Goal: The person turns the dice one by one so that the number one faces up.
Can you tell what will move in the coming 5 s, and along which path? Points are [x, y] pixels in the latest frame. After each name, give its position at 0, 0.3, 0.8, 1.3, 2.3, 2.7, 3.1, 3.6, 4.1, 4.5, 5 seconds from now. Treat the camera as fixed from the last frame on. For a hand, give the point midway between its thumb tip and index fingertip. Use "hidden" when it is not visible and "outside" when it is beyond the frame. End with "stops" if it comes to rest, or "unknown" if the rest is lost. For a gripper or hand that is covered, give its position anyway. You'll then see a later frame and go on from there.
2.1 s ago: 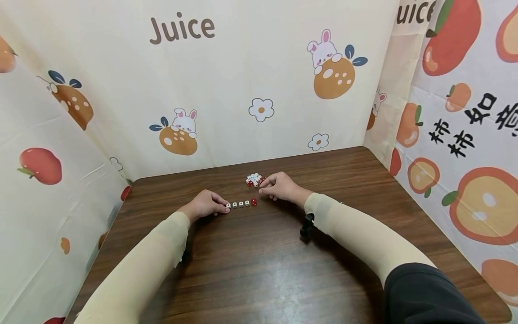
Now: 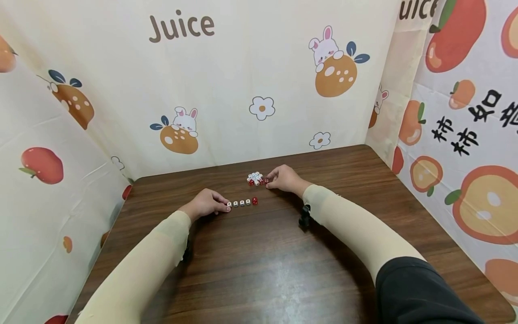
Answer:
red die: [266, 181] [265, 182] [266, 182] [266, 183] [264, 184] [264, 192] [262, 200] stops
right hand: [266, 184] [268, 186] [268, 185] [267, 186] [265, 188] [263, 195] [262, 201] [262, 203] [262, 203] [261, 202] [262, 188]

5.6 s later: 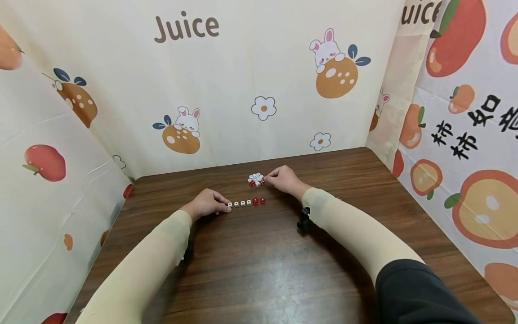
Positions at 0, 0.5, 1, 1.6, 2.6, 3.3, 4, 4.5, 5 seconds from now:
red die: [262, 184] [262, 183] [262, 185] [265, 186] [266, 187] [270, 189] [270, 197] stops
right hand: [265, 180] [261, 183] [261, 185] [267, 188] [266, 190] [270, 193] [270, 201] stops

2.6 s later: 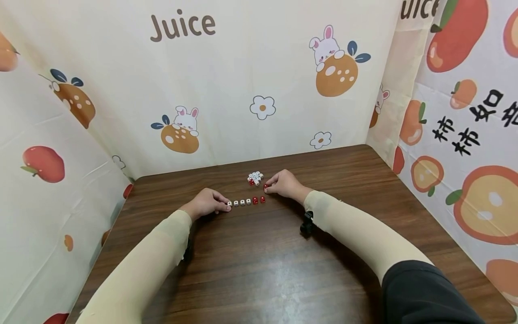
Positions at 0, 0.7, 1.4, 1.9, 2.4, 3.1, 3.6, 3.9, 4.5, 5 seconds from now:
red die: [265, 186] [269, 188] [269, 197] stops
right hand: [265, 190] [269, 192] [269, 201] [269, 202] [269, 203] [269, 202] [269, 202] [269, 202] [270, 199] [265, 183]

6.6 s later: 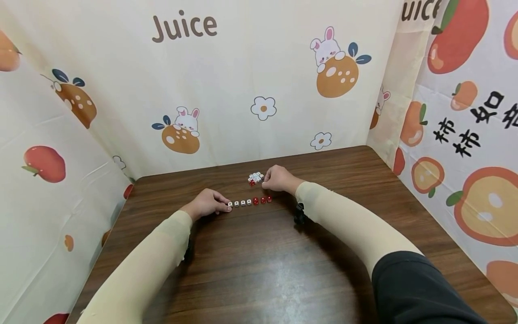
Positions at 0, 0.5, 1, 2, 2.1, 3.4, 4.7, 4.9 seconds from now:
white die: [263, 182] [263, 183] [264, 185] [273, 186] [275, 187] [276, 197] stops
right hand: [267, 186] [269, 186] [263, 188] [271, 188] [273, 190] [276, 201] stops

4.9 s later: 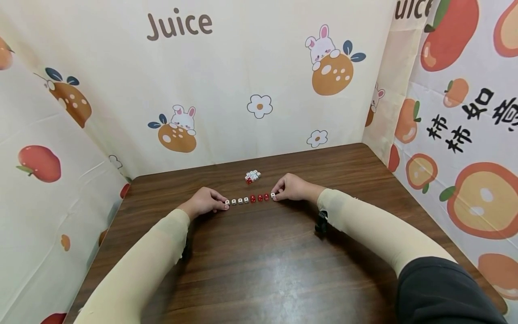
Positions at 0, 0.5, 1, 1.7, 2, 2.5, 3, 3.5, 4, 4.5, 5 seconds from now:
white die: hidden hidden [258, 174] [258, 174] [258, 174] [258, 174] [260, 177] [260, 177] [266, 174] [277, 184] [278, 192]
right hand: [273, 200] [273, 198] [270, 188] [261, 173] [258, 172] [257, 174] [260, 179] [259, 179] [265, 178] [276, 187] [278, 196]

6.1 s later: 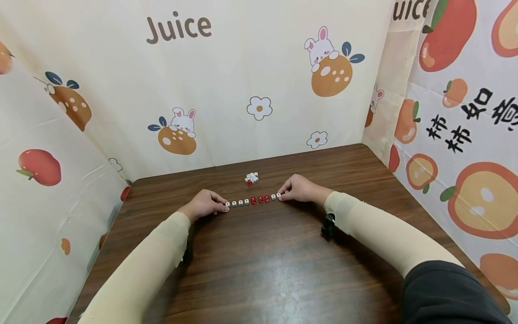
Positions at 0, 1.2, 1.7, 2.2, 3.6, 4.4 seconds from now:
white die: hidden hidden [255, 178] [255, 178] [257, 181] [245, 184]
right hand: [280, 199] [280, 200] [277, 193] [264, 182] [257, 184] [244, 186]

